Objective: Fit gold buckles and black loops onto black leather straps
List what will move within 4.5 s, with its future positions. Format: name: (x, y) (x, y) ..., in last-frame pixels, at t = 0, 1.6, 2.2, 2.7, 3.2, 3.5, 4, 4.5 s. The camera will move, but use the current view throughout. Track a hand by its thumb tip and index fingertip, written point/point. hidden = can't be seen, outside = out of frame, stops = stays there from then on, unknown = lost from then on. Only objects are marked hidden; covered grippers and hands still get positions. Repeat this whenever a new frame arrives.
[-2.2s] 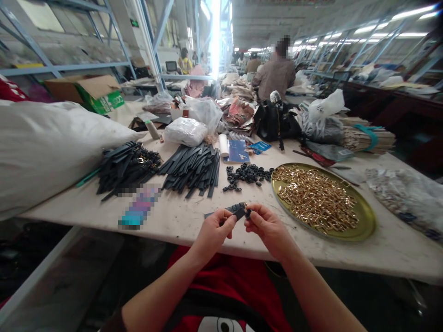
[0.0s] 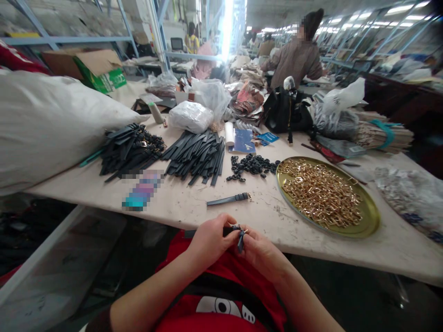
black leather strap: (234, 231) (243, 216) hidden hidden (234, 228) (237, 219) (240, 220) (238, 240)
left hand: (238, 231)/(234, 227) (241, 220)/(242, 223) unknown
right hand: (242, 234)/(237, 233) (246, 211)/(244, 212) unknown

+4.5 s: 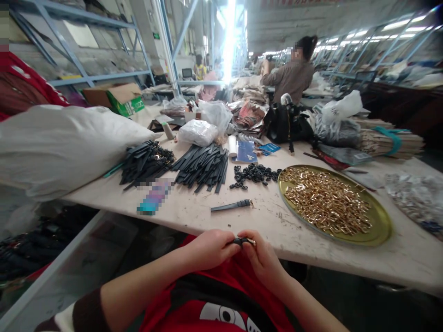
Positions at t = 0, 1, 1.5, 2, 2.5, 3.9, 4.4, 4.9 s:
black leather strap: (237, 241) (224, 197) (228, 196) stops
black leather strap: hidden hidden (241, 224) (225, 232) (215, 209) (241, 215) (239, 203) (242, 208)
small black loop: hidden hidden hidden hidden (247, 186) (239, 215) hidden hidden
gold buckle: hidden hidden hidden hidden hidden hidden (286, 186) (256, 195)
left hand: (238, 247)/(233, 255) (213, 172)/(213, 173) (227, 242)/(231, 242) (231, 227)/(238, 222) (221, 202)/(225, 205) (238, 217)/(241, 210) (239, 201)/(239, 211) (242, 206)/(245, 214)
right hand: (245, 243)/(240, 238) (236, 195)/(234, 191) (252, 198)/(250, 205) (255, 186)/(254, 190) (248, 186)/(248, 187) (239, 217)/(241, 216) (286, 184)/(291, 184) (260, 196)/(261, 193)

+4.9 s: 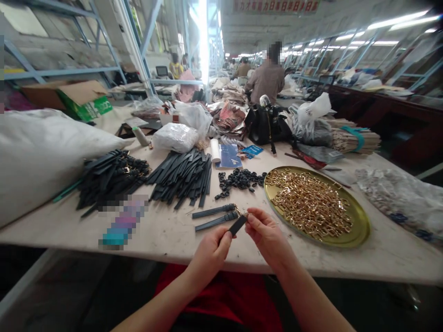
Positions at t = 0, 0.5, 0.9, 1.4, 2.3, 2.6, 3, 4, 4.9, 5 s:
black leather strap: (230, 233) (223, 258) (221, 249) (223, 241) (224, 226) (223, 224) (215, 226) (221, 244) (224, 258) (224, 264)
gold buckle: (246, 216) (231, 248) (221, 248) (225, 239) (222, 226) hidden hidden (221, 243) (248, 248) (253, 255)
small black loop: hidden hidden hidden hidden hidden (251, 188) (231, 217) (225, 242) (234, 255) (235, 262)
left hand: (230, 231)/(234, 239) (223, 259)/(224, 268) (224, 250)/(223, 258) (230, 243)/(224, 252) (226, 228)/(229, 225) (225, 225)/(226, 228) (219, 226)/(218, 234) (220, 245)/(223, 237) (228, 264)/(231, 260) (229, 272)/(234, 266)
right hand: (250, 217)/(251, 211) (233, 248)/(235, 246) (229, 242)/(227, 247) (230, 239)/(231, 242) (243, 209)/(239, 215) (253, 189)/(250, 189) (233, 216)/(230, 214) (225, 242)/(227, 245) (238, 248)/(245, 253) (239, 256)/(243, 253)

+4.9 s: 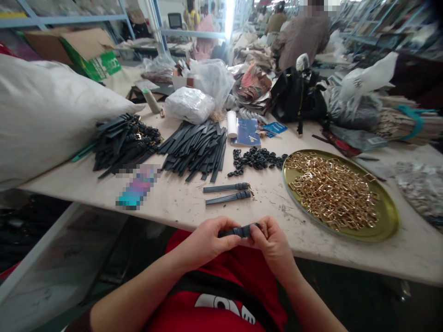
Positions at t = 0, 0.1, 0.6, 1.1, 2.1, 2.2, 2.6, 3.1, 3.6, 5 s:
black leather strap: (235, 232) (236, 237) (237, 255) (238, 257) (238, 222) (230, 199) (217, 189) (225, 187) stops
black leather strap: hidden hidden hidden hidden hidden hidden hidden (242, 214) (219, 251) (229, 216)
gold buckle: (262, 227) (266, 232) (254, 248) (257, 252) (254, 220) (253, 216) (251, 203) (249, 188) stops
left hand: (239, 239)/(242, 235) (240, 246)/(245, 241) (239, 266)/(246, 266) (237, 264)/(246, 255) (240, 225)/(234, 232) (235, 206)/(230, 208) (210, 164)/(210, 165) (219, 239)/(217, 243) (232, 238)/(238, 232) (229, 219)/(232, 228)
right hand: (251, 225)/(257, 231) (251, 232)/(255, 230) (243, 255)/(241, 255) (246, 253)/(240, 255) (246, 216)/(240, 216) (243, 197)/(239, 199) (231, 192)/(229, 187) (259, 189)/(255, 195) (260, 185)/(255, 188) (249, 208)/(244, 202)

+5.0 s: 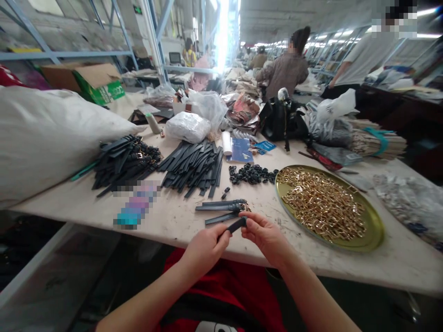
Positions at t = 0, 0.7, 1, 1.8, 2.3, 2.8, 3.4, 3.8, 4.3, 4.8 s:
black leather strap: (228, 231) (230, 216) (233, 207) (239, 225) (230, 235) (232, 229) (229, 224) (229, 232) (228, 240) (227, 212)
gold buckle: hidden hidden (288, 175) (266, 202) (244, 241) (234, 228) (232, 224) (231, 230) (228, 233) hidden
left hand: (229, 233)/(232, 242) (237, 216)/(234, 224) (237, 203)/(234, 217) (244, 225)/(243, 234) (237, 237)/(238, 240) (233, 233)/(235, 241) (232, 227)/(232, 234) (232, 235)/(229, 242) (236, 244)/(234, 238) (233, 211)/(231, 218)
right hand: (247, 221)/(242, 216) (256, 208)/(251, 210) (288, 177)/(284, 176) (267, 206)/(266, 208) (242, 249)/(238, 229) (238, 226)/(238, 226) (238, 219)/(237, 226) (236, 233)/(238, 235) (242, 235)/(237, 244) (263, 179)/(263, 179)

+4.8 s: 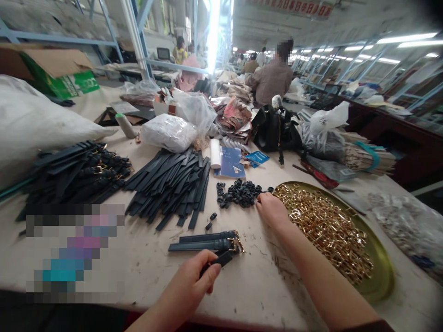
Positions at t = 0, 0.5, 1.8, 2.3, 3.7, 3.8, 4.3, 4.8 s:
black leather strap: (211, 265) (218, 317) (210, 307) outside outside outside (202, 243) (210, 266)
gold buckle: hidden hidden (217, 292) (246, 302) outside (248, 330) (246, 298) (243, 267)
small black loop: (257, 200) (242, 280) (223, 301) (229, 315) hidden hidden hidden hidden
left hand: (219, 265)/(217, 273) (226, 295)/(222, 305) (216, 299)/(212, 281) outside/(224, 322) outside outside (194, 217)/(194, 216) outside
right hand: (258, 203)/(257, 202) (245, 285)/(243, 274) (225, 292)/(220, 293) (235, 303)/(241, 309) outside/(224, 330) (235, 321)/(225, 307) (216, 249)/(214, 236) (259, 269)/(256, 271)

